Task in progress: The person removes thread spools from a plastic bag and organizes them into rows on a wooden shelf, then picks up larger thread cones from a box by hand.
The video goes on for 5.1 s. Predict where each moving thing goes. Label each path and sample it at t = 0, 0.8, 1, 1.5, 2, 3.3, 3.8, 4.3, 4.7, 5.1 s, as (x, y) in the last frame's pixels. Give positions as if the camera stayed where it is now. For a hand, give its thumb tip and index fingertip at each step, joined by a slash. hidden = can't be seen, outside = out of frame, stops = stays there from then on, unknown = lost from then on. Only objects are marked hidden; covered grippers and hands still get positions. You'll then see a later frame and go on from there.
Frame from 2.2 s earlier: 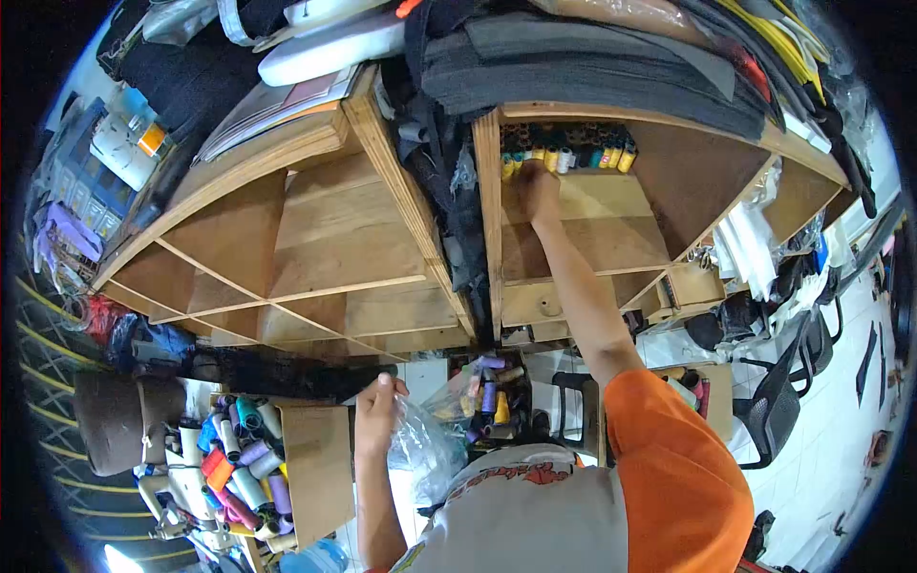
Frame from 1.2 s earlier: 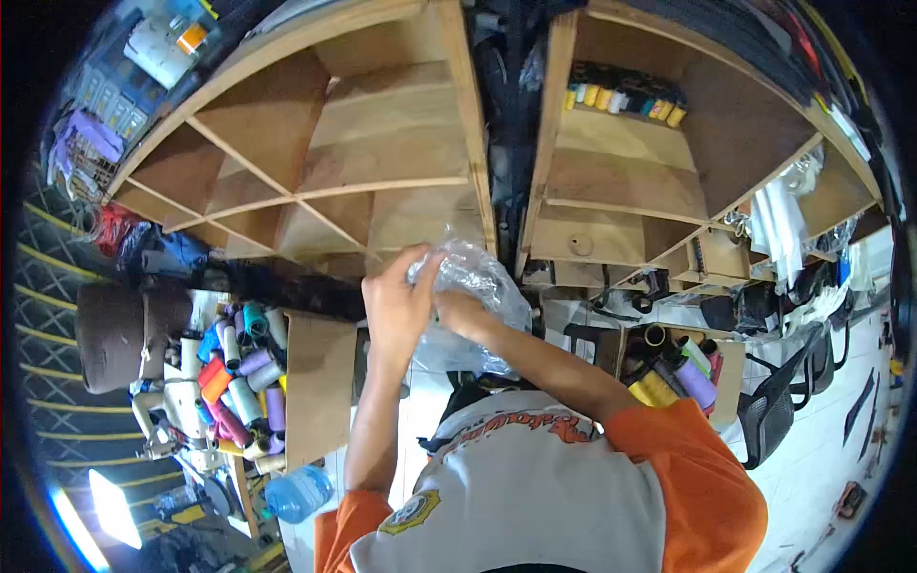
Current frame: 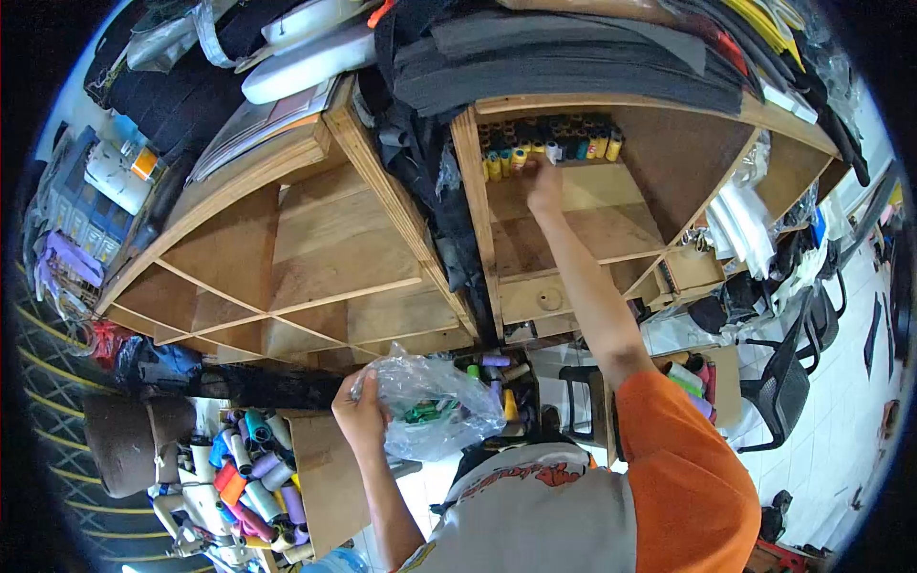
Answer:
clear plastic bag: (434, 408) (434, 403) (431, 402) (445, 404) (458, 406) (448, 397) (442, 399) (439, 399) stops
green thread spool: hidden hidden hidden hidden hidden (555, 161) (530, 162) stops
left hand: (373, 371)/(376, 373) (371, 370)/(375, 372) (376, 365)/(378, 364) (396, 376)/(398, 373) (406, 367)/(409, 368) (387, 359)/(391, 360) (375, 367)/(380, 369) (375, 368)/(381, 371) (373, 378)/(379, 380) (375, 379)/(380, 382)
right hand: (530, 155)/(527, 153) (531, 183)/(527, 187) (451, 381)/(434, 391) (431, 414)/(422, 409) (466, 420)/(456, 417) (546, 162)/(552, 147) (534, 162)/(544, 163) (540, 174)/(556, 168) (538, 162)/(550, 160) (550, 159)/(549, 161)

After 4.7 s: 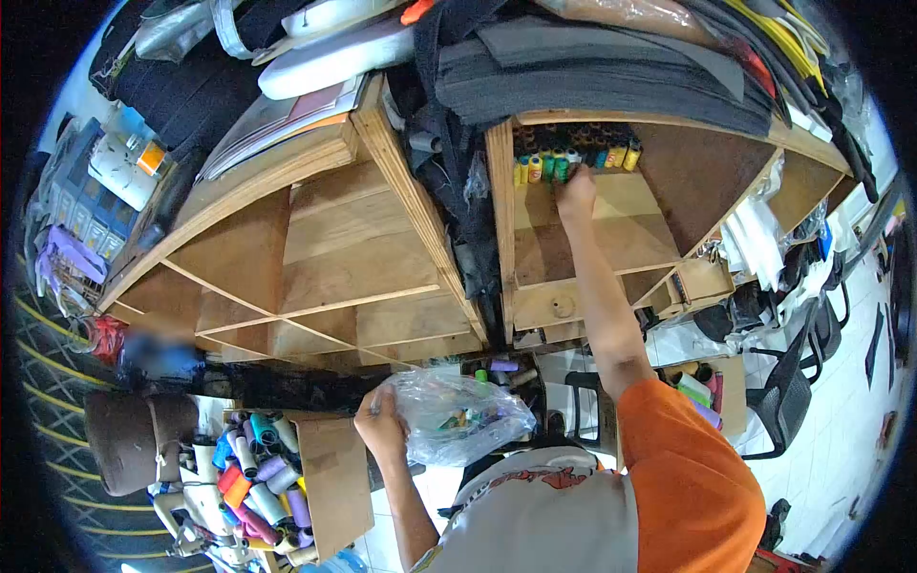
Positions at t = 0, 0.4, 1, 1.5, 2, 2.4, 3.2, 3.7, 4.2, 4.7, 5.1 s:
clear plastic bag: (458, 415) (456, 415) (463, 411) (492, 423) (504, 420) (500, 409) (490, 422) (488, 421) (484, 420) (504, 431) (518, 427)
green thread spool: hidden hidden hidden hidden (489, 422) (510, 410) (576, 167) stops
left hand: (389, 387)/(395, 389) (391, 388)/(396, 390) (406, 381)/(410, 380) (443, 395)/(444, 389) (443, 384)/(446, 383) (443, 365)/(447, 365) (425, 388)/(429, 391) (424, 389)/(427, 391) (417, 386)/(423, 388) (458, 408)/(461, 406) (469, 403)/(471, 402)
right hand: (558, 170)/(570, 168) (569, 167)/(568, 169) (466, 421)/(455, 422) (464, 421)/(465, 414) (484, 428)/(484, 422) (524, 421)/(512, 395) (568, 175)/(582, 167) (577, 177)/(584, 173) (544, 375)/(521, 386) (474, 417)/(471, 405) (477, 409)/(475, 389)

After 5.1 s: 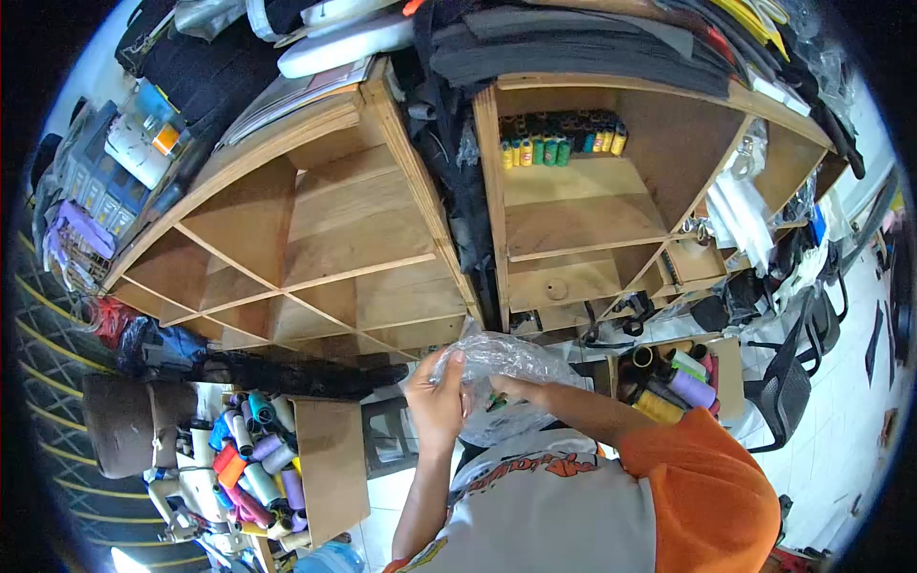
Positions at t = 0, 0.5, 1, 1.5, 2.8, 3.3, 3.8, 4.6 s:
clear plastic bag: (509, 380) (515, 382) (530, 393) (534, 390) (515, 371) (517, 376) (521, 374) (536, 373)
pale yellow thread spool: hidden (511, 339) (509, 284) (534, 278) (574, 150) stops
teal thread spool: hidden (530, 374) (494, 317) (478, 327) (432, 328) (442, 332) (459, 321) (478, 320)
dark navy thread spool: hidden hidden hidden (497, 321) (453, 321) (462, 327) (478, 317) (592, 142)
left hand: (461, 353)/(463, 355) (452, 332)/(452, 318) (497, 341)/(498, 322) (493, 341)/(495, 336) (449, 342)/(450, 338) (459, 345)/(461, 347) (480, 335)/(476, 338) (494, 338)/(486, 336)
right hand: (472, 383)/(470, 364) (513, 361)/(492, 355) (493, 293)/(497, 275) (517, 288)/(521, 284) (579, 156)/(581, 148) (576, 154)/(579, 150) (505, 318)/(495, 313) (594, 151)/(602, 151)

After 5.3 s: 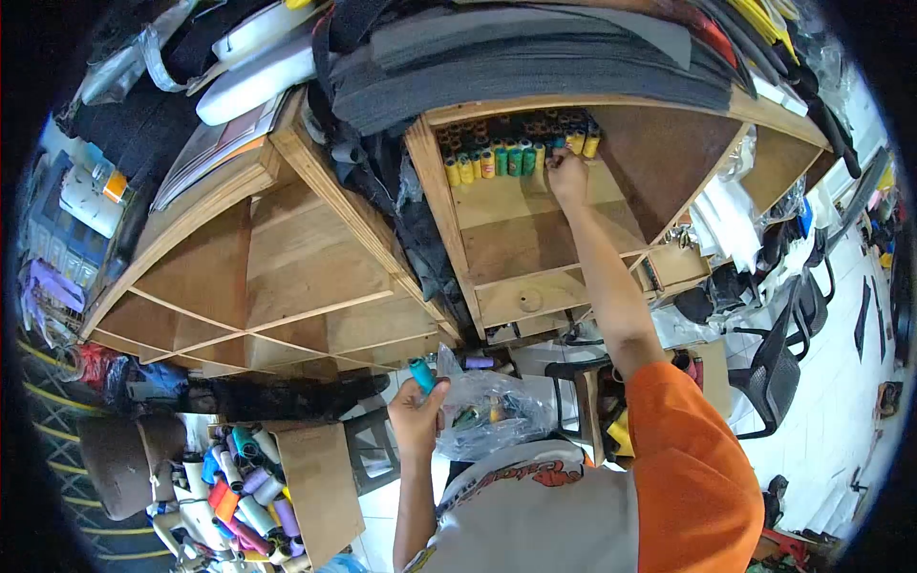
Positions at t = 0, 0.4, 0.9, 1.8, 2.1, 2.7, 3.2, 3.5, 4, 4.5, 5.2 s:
clear plastic bag: (491, 411) (492, 411) (511, 404) (506, 406) (505, 407) (503, 412) (500, 426) (513, 426) (521, 427) (508, 424) (518, 430)
teal thread spool: (423, 375) (432, 371) (523, 272) (558, 151) stops
beige thread spool: hidden hidden hidden hidden hidden hidden hidden hidden hidden (489, 416) (450, 373)
left hand: (445, 385)/(439, 386) (453, 380)/(447, 375) (480, 378)/(465, 354) (466, 381)/(453, 366) (462, 382)/(449, 367) (453, 385)/(446, 377) (434, 394)/(429, 390) (457, 391)/(454, 385) (469, 388)/(465, 383) (443, 372)/(457, 375) (452, 379)/(464, 378)
right hand: (554, 159)/(557, 158) (504, 269)/(505, 262) (524, 286)/(525, 270) (554, 160)/(565, 157) (559, 162)/(570, 159) (465, 404)/(464, 393) (478, 410)/(477, 399) (490, 415)/(489, 404) (498, 420)/(497, 409) (495, 435)/(492, 410) (461, 391)/(469, 367)

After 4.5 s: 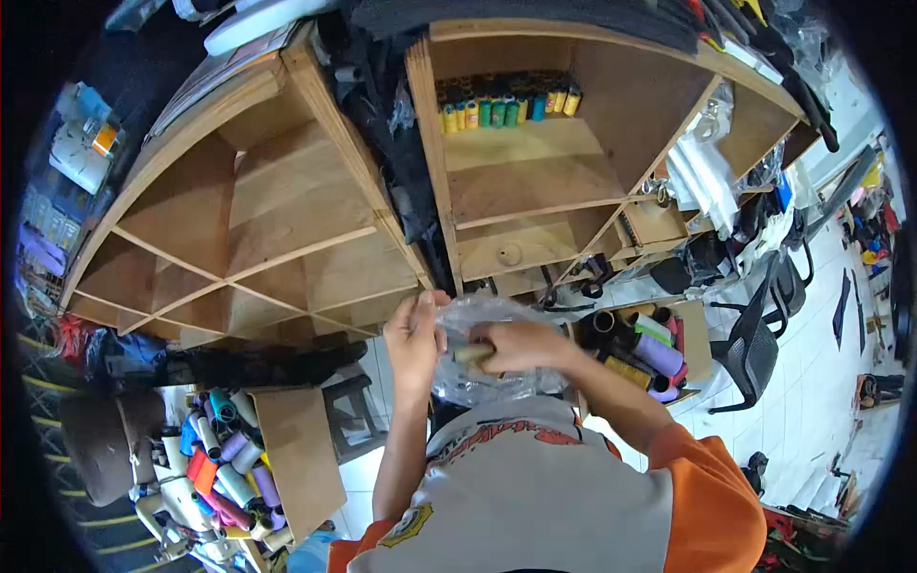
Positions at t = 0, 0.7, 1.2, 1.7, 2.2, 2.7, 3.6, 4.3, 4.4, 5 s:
clear plastic bag: (496, 351) (507, 353) (492, 346) (499, 336) (484, 332) (477, 334) (484, 331) (510, 327) (514, 333) (486, 332)
white thread spool: hidden hidden (500, 297) (575, 123) (556, 110) stops
beige thread spool: (474, 352) (436, 293) (406, 297) (410, 300) (387, 308) (382, 314) (418, 295) (566, 150) (583, 115) (563, 105)
slim yellow thread spool: hidden hidden (426, 310) (435, 306) (412, 306) (405, 310) hidden (450, 284) (454, 288) (433, 290)
left hand: (429, 295)/(442, 301) (439, 296)/(450, 299) (397, 291)/(426, 296) (402, 295)/(430, 299) (380, 304)/(404, 306) (370, 309)/(397, 308) (427, 296)/(431, 300) (445, 292)/(448, 291) (448, 295)/(452, 296) (431, 298)/(433, 301)
right hand: (481, 371)/(477, 348) (447, 313)/(456, 288) (488, 253)/(468, 277) (571, 110)/(578, 105) (554, 107)/(564, 97) (554, 113)/(563, 101) (466, 245)/(469, 231) (569, 153)/(575, 145) (580, 115)/(589, 111) (562, 113)/(569, 108)

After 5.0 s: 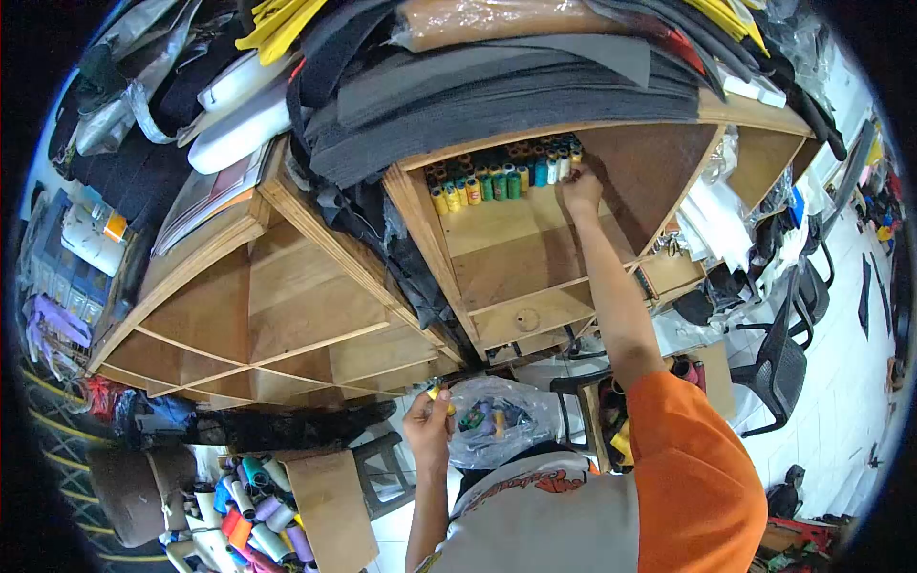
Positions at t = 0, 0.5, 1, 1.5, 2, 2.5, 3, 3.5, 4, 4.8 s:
clear plastic bag: (499, 420) (506, 419) (504, 419) (514, 419) (529, 416) (515, 423) (496, 423) (500, 424) (514, 433) (491, 430)
slim yellow thread spool: (441, 400) (447, 399) (444, 399) (456, 385) (548, 268) (575, 164) stops
left hand: (445, 392)/(447, 392) (450, 391)/(454, 391) (447, 392)/(451, 393) (466, 389)/(465, 386) (496, 385)/(486, 374) (478, 396)/(470, 385) (464, 398)/(456, 389) (449, 394)/(450, 388) (459, 414)/(459, 404) (428, 402)/(428, 400)
right hand: (565, 175)/(571, 169) (570, 178)/(573, 175) (574, 170)/(578, 169) (516, 286)/(512, 283) (562, 257)/(562, 241) (578, 163)/(584, 155) (577, 167)/(582, 165) (520, 398)/(505, 398) (464, 431)/(467, 424) (580, 260)/(582, 247)

